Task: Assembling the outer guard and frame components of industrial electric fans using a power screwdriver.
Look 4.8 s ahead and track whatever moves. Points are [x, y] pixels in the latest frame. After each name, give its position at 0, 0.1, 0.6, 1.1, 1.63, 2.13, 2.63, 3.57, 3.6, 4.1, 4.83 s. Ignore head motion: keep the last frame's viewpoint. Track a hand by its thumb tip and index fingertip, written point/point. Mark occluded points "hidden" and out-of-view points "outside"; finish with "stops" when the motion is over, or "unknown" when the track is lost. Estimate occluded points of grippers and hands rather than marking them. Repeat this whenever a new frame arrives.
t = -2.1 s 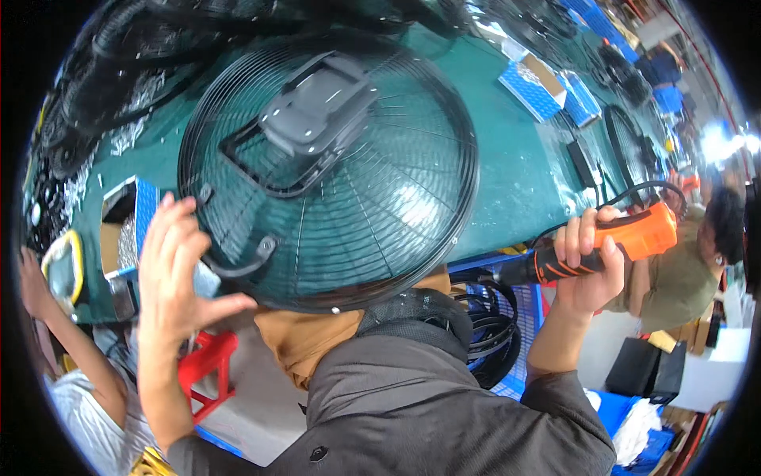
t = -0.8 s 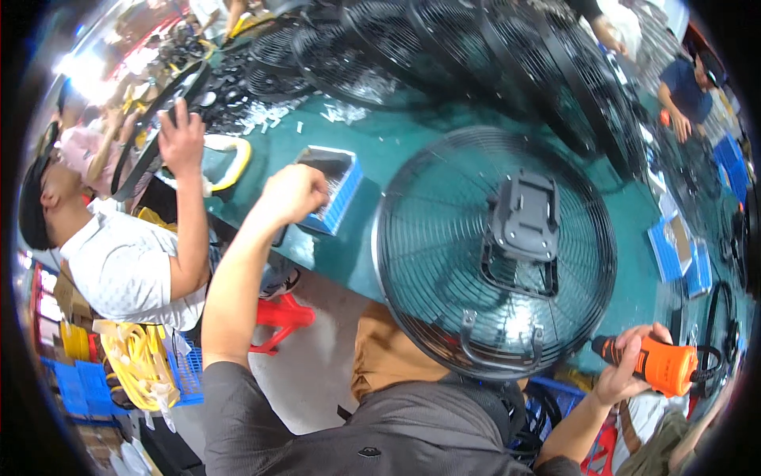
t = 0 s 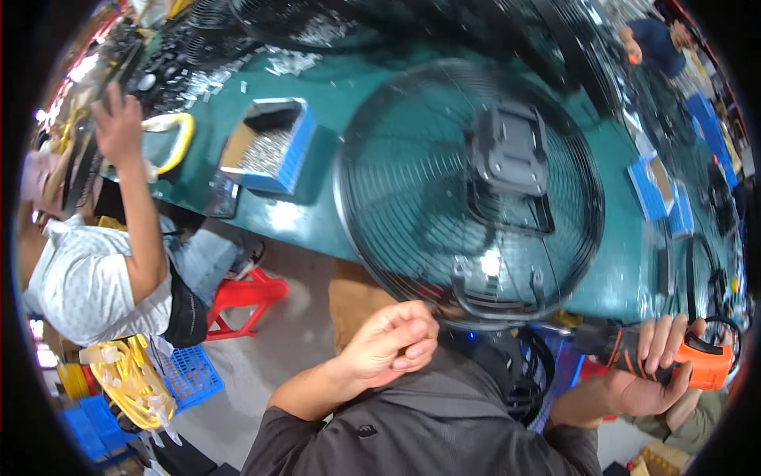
black wire fan guard with motor housing and handle: [472, 193] [472, 193] [472, 193] [472, 193] [472, 193] [472, 193] [462, 217] [471, 200] [472, 198] [476, 191] [476, 191]
orange and black power screwdriver: [652, 352] [623, 380] [580, 376] [589, 367] [571, 369] [552, 351] [519, 359] [618, 298] [621, 285] [660, 297] [663, 283]
small silver screw: [432, 314] [451, 331] [449, 355] [456, 365] [472, 317] [458, 304] [438, 307] hidden hidden hidden hidden
left hand: [414, 319]/[419, 336] [437, 328]/[442, 351] [447, 335]/[443, 357] [454, 366]/[458, 362] [466, 334]/[443, 311] [419, 337]/[366, 299] [424, 325]/[424, 298] [402, 299]/[410, 302] [420, 310]/[427, 314] [341, 278]/[343, 264] [271, 159]/[273, 159]
right hand: [686, 364]/[698, 312] [675, 394]/[688, 341] [635, 405]/[650, 346] [641, 382]/[648, 334] [576, 422]/[615, 371] [538, 405]/[593, 340] [487, 413]/[527, 364] [614, 290]/[613, 274] [619, 273]/[617, 260] [670, 278]/[674, 260] [655, 267]/[667, 254]

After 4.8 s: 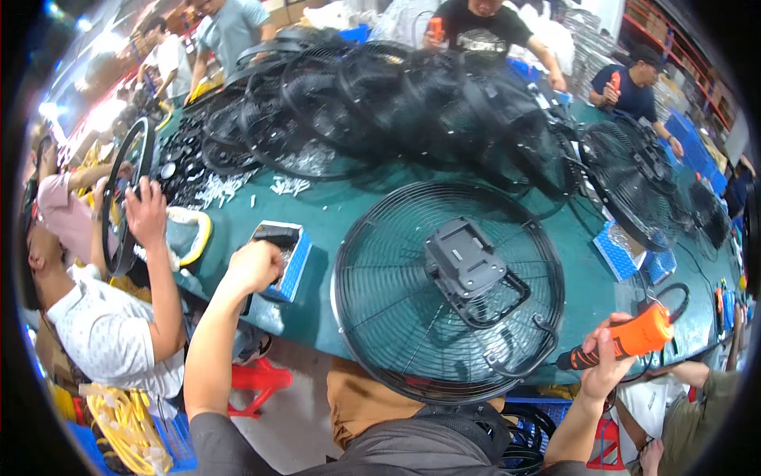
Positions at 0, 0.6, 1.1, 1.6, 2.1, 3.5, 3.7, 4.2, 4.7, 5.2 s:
orange and black power screwdriver: [618, 342] [613, 344] [566, 432] [507, 444] [499, 440] [416, 399] [413, 414] [469, 409] [659, 311] [589, 303]
small silver screw: hidden hidden hidden [415, 414] [428, 411] [374, 380] [377, 383] [385, 394] [415, 397] [372, 372]
left hand: [277, 271]/[279, 271] [253, 246]/[255, 243] [389, 403]/[393, 411] [404, 404]/[415, 412] [417, 410]/[433, 412] [404, 398]/[411, 383] [406, 398]/[411, 384] [415, 403]/[422, 385] [378, 388]/[399, 388] [324, 357]/[363, 362]
right hand: [607, 330]/[620, 314] [594, 342]/[610, 321] [603, 456]/[608, 416] outside/[563, 435] [502, 475]/[534, 439] [398, 433]/[419, 392] [392, 454]/[390, 428] [477, 452]/[460, 446] [646, 314]/[656, 299] [582, 314]/[602, 300]

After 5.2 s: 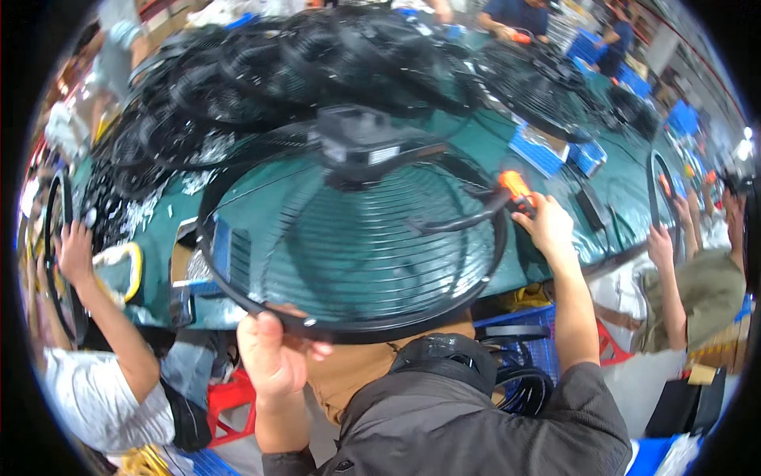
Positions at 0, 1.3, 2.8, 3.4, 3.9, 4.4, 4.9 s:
black wire fan guard with motor housing and handle: [354, 226] [384, 226] [340, 250] [259, 139] [122, 104] [117, 152] [119, 164]
left hand: [254, 319]/[298, 316] [285, 363]/[277, 349] [377, 251]/[351, 172] [201, 131]/[134, 75] [86, 106]/[62, 131] [84, 146]/[71, 163] [89, 151]/[79, 165]
right hand: [519, 217]/[536, 198] [465, 260]/[488, 220] [505, 243]/[503, 216] [513, 243]/[502, 224] [498, 242]/[489, 223] [471, 245]/[484, 224] [451, 241]/[477, 221]

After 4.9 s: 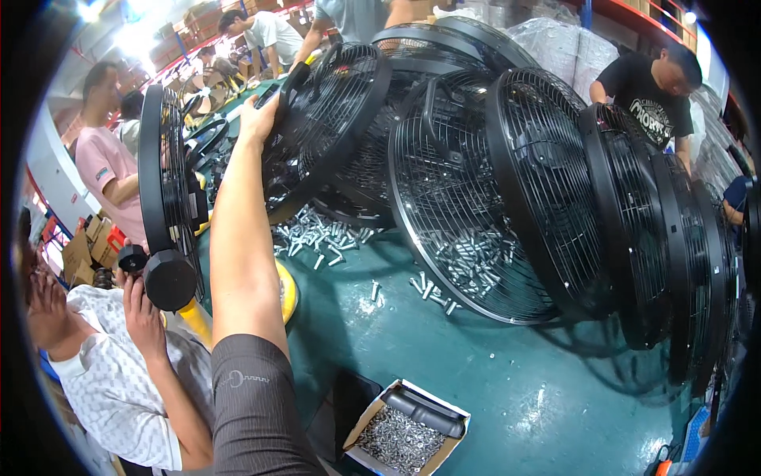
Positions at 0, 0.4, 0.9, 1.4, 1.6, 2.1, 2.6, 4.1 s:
black wire fan guard with motor housing and handle: [319, 133] [312, 139] [298, 160] [294, 171] [298, 153] [247, 98] [296, 107] [293, 128]
left hand: [281, 93]/[258, 98] [254, 92]/[256, 122] [339, 178]/[256, 128] [309, 246]/[242, 215] [302, 207]/[239, 185] [241, 135]/[199, 152] [297, 143]/[247, 138] outside

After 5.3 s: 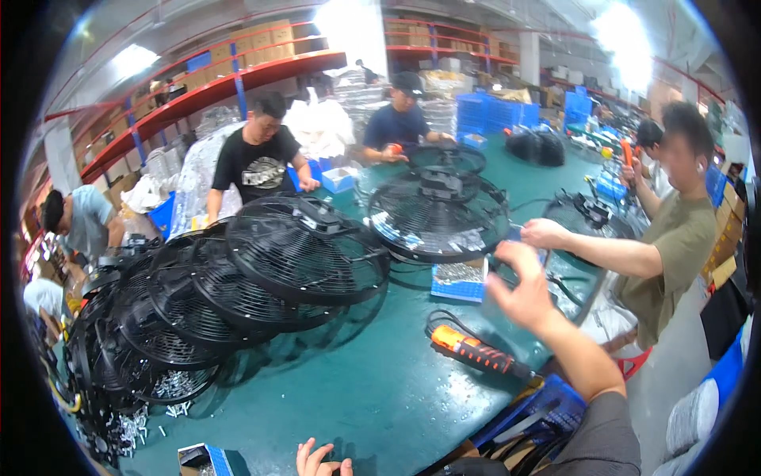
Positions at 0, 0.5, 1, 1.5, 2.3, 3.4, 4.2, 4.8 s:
black wire fan guard with motor housing and handle: [438, 217] [439, 212] [442, 215] [436, 184] [210, 177] [93, 387] [99, 406] [141, 363]
left hand: [343, 460]/[337, 467] [342, 458]/[337, 464] [350, 457]/[343, 463] [351, 458]/[344, 463] outside outside outside outside
right hand: [494, 284]/[504, 259] [499, 187]/[515, 204] [499, 185]/[505, 197] [497, 147]/[495, 154] [258, 91]/[255, 97] [47, 346]/[54, 342] [59, 375]/[57, 346] outside

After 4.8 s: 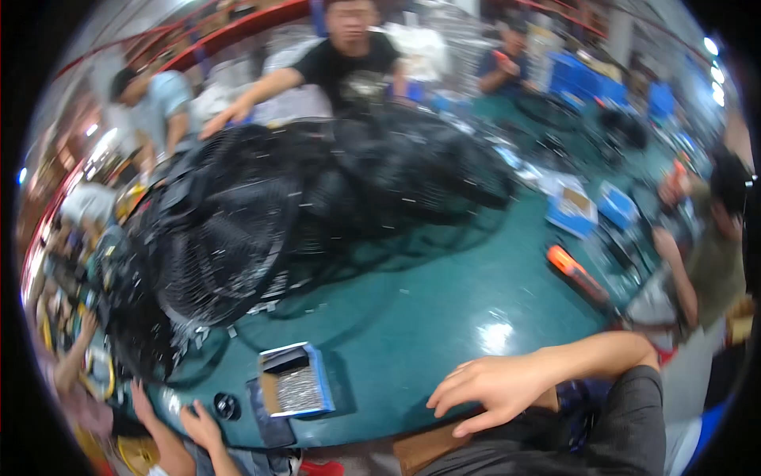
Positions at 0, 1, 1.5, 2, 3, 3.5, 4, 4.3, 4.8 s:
black fan frame ring: hidden hidden hidden hidden hidden hidden hidden [510, 319] [480, 302]
left hand: [196, 403]/[186, 406] [449, 447]/[442, 435] [494, 438]/[489, 425] [472, 416]/[467, 408] [458, 408]/[450, 381] [459, 413]/[452, 388] [422, 399]/[403, 368] [374, 401]/[386, 359] [373, 399]/[380, 361]
right hand: [462, 429]/[447, 415] [568, 408]/[570, 413] [567, 392]/[571, 390] [586, 359]/[594, 351] [552, 364]/[566, 360] unknown

